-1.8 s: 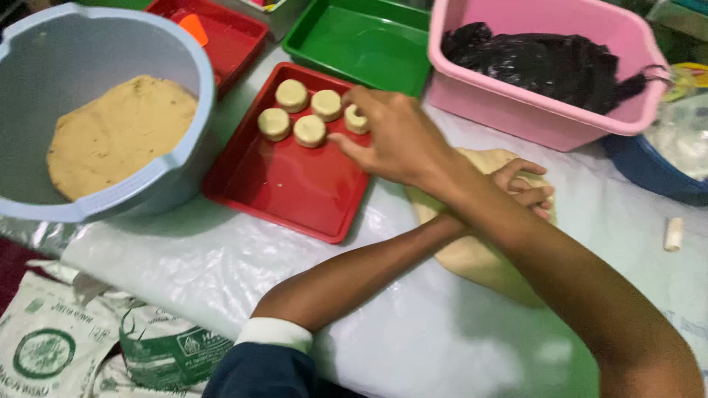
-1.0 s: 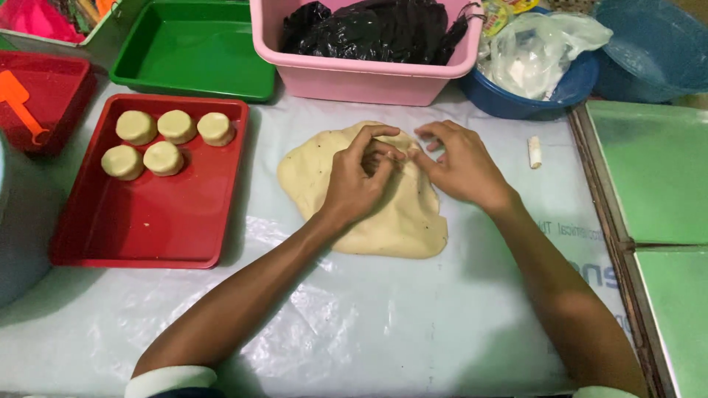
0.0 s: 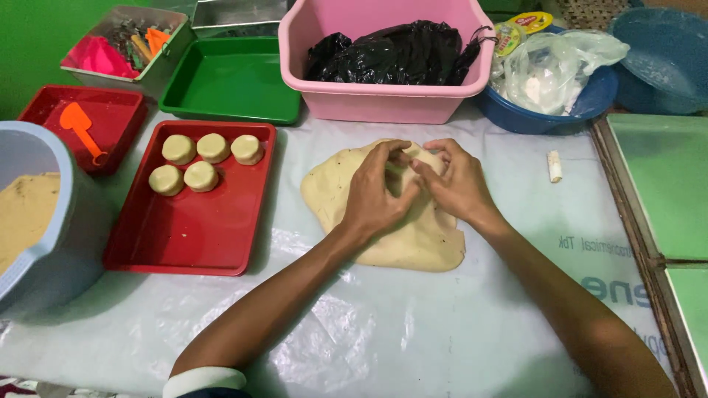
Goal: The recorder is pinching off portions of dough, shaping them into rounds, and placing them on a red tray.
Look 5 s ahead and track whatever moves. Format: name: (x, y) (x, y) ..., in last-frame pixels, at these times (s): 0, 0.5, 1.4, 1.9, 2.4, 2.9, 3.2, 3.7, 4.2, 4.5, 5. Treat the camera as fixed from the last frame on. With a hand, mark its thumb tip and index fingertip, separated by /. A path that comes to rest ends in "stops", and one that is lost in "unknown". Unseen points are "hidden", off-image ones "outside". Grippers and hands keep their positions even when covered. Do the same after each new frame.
small portion of dough: (424, 163) (428, 172) (429, 178) (434, 182) (431, 185) (441, 178) (447, 173) (447, 171) (453, 170) (483, 146) (471, 161)
left hand: (418, 182)/(409, 146) (436, 225)/(415, 132) (436, 194)/(432, 177) (436, 200)/(427, 186) (427, 198)/(428, 181) (440, 201)/(424, 190) (442, 201)/(427, 186) (438, 196)/(423, 185) (440, 191)/(427, 184) (435, 187)/(427, 189) (433, 189)/(425, 187)
right hand: (419, 166)/(427, 150) (417, 173)/(421, 157) (422, 169)/(420, 164) (433, 191)/(427, 172) (427, 197)/(423, 181) (438, 190)/(430, 181) (436, 186)/(432, 172) (428, 182)/(430, 174) (431, 183)/(435, 171) (461, 156)/(460, 141) (464, 146)/(451, 139)

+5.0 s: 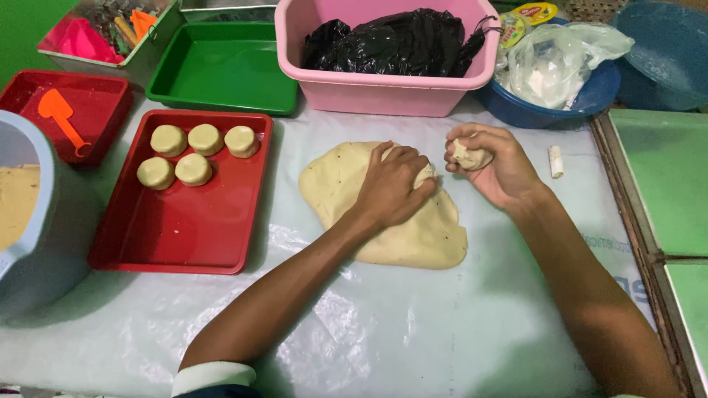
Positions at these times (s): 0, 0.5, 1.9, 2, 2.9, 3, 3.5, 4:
small portion of dough: (471, 154) (476, 173) (393, 162) (393, 162) (399, 174) stops
left hand: (433, 183)/(425, 180) (432, 184)/(425, 179) (424, 149)/(407, 189) (422, 150)/(407, 190) (414, 180)/(402, 168) (411, 182)/(403, 168) (409, 176)/(403, 171) (427, 167)/(407, 172)
right hand: (465, 139)/(451, 131) (472, 114)/(480, 165) (429, 165)/(417, 147) (430, 165)/(416, 149) (403, 179)/(404, 166) (404, 181)/(403, 170) (410, 173)/(407, 166) (449, 138)/(448, 130)

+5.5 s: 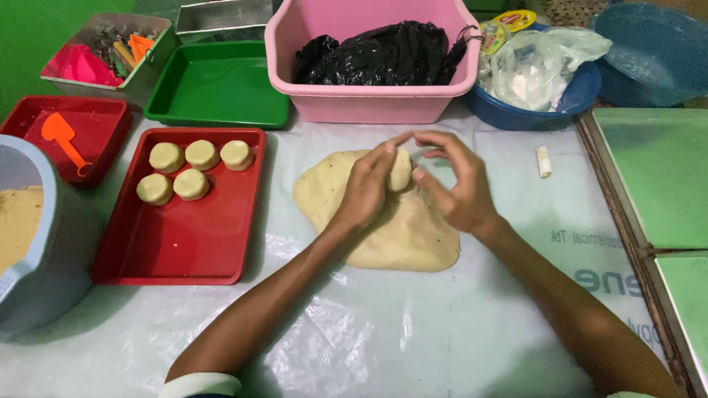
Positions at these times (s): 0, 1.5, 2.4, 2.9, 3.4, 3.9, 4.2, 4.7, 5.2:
small portion of dough: (398, 170) (375, 163) (378, 164) (375, 174) (394, 173) (393, 170) (392, 167) (398, 173) (401, 166)
left hand: (388, 147)/(410, 135) (398, 147)/(403, 139) (395, 152)/(399, 150) (380, 151)/(382, 149) (411, 172)/(393, 130) (391, 157)/(376, 125) (407, 176)/(382, 126) (413, 186)/(385, 124) (413, 186)/(387, 124)
right hand: (412, 172)/(416, 134) (397, 166)/(399, 113) (394, 157)/(387, 133) (379, 191)/(367, 148) (380, 181)/(383, 147) (376, 186)/(376, 134) (378, 171)/(377, 147) (372, 177)/(383, 169) (380, 181)/(379, 150)

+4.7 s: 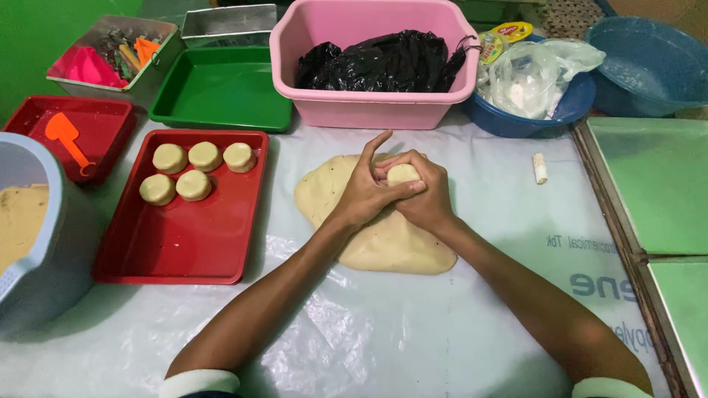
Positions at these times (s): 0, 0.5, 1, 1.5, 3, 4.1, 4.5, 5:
small portion of dough: (403, 177) (406, 169) (405, 171) (411, 165) (413, 180) (382, 178) (388, 184) (384, 186)
left hand: (418, 189)/(391, 129) (418, 189)/(392, 129) (401, 163)/(397, 137) (405, 158)/(401, 144) (402, 163)/(427, 157) (405, 158)/(397, 192) (401, 181)/(408, 164) (396, 156)/(390, 205)
right hand: (377, 180)/(388, 173) (385, 183)/(385, 153) (385, 174)/(383, 152) (391, 167)/(398, 144) (393, 182)/(407, 135) (417, 164)/(397, 152) stops

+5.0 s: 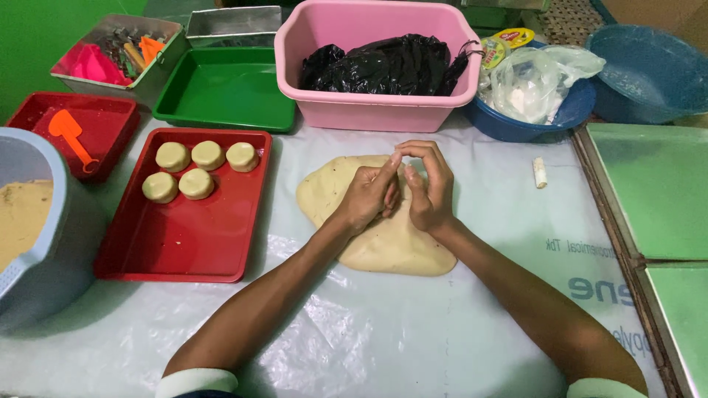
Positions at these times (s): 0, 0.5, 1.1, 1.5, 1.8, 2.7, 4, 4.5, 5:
small portion of dough: (383, 186) (384, 185) (385, 185) (384, 186) (380, 190) (398, 169) (401, 191) (422, 191) (392, 187)
left hand: (395, 155)/(388, 205) (395, 173)/(403, 161) (396, 175)/(403, 159) (397, 178)/(406, 165) (394, 156)/(387, 194) (361, 129)/(392, 138) (388, 160)/(397, 104) (446, 203)/(411, 123) (388, 165)/(357, 87)
right hand: (410, 164)/(396, 153) (397, 171)/(391, 151) (404, 167)/(393, 152) (405, 165)/(394, 152) (405, 165)/(392, 150) (380, 171)/(385, 139) (418, 163)/(404, 133) (444, 174)/(409, 124) (425, 192)/(391, 126)

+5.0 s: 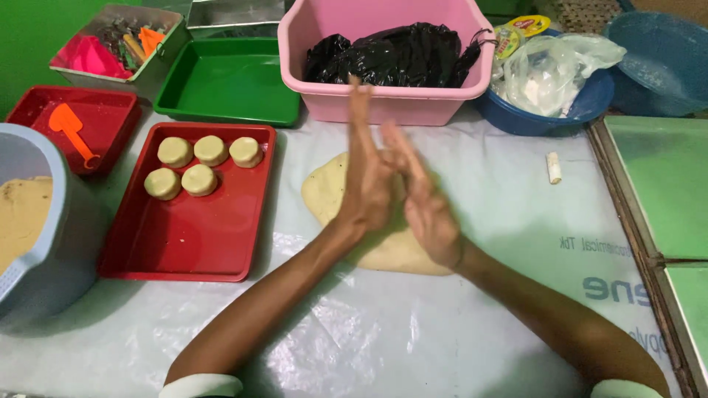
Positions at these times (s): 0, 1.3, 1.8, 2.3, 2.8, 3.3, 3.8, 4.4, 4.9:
small portion of dough: (398, 186) (379, 186) (390, 186) (400, 186) (409, 187) (388, 201) (411, 199) (440, 196) (409, 189)
left hand: (395, 163)/(363, 82) (351, 157)/(351, 85) (469, 245)/(446, 123) (491, 247)/(440, 142) (433, 178)/(383, 110) (378, 162)/(359, 90) (484, 258)/(462, 149) (470, 227)/(432, 135) (404, 162)/(370, 104)
right hand: (432, 192)/(398, 122) (396, 195)/(377, 139) (462, 170)/(442, 136) (482, 141)/(429, 111) (469, 152)/(411, 122) (410, 189)/(374, 162) (467, 149)/(410, 128) (457, 198)/(439, 121) (428, 181)/(413, 129)

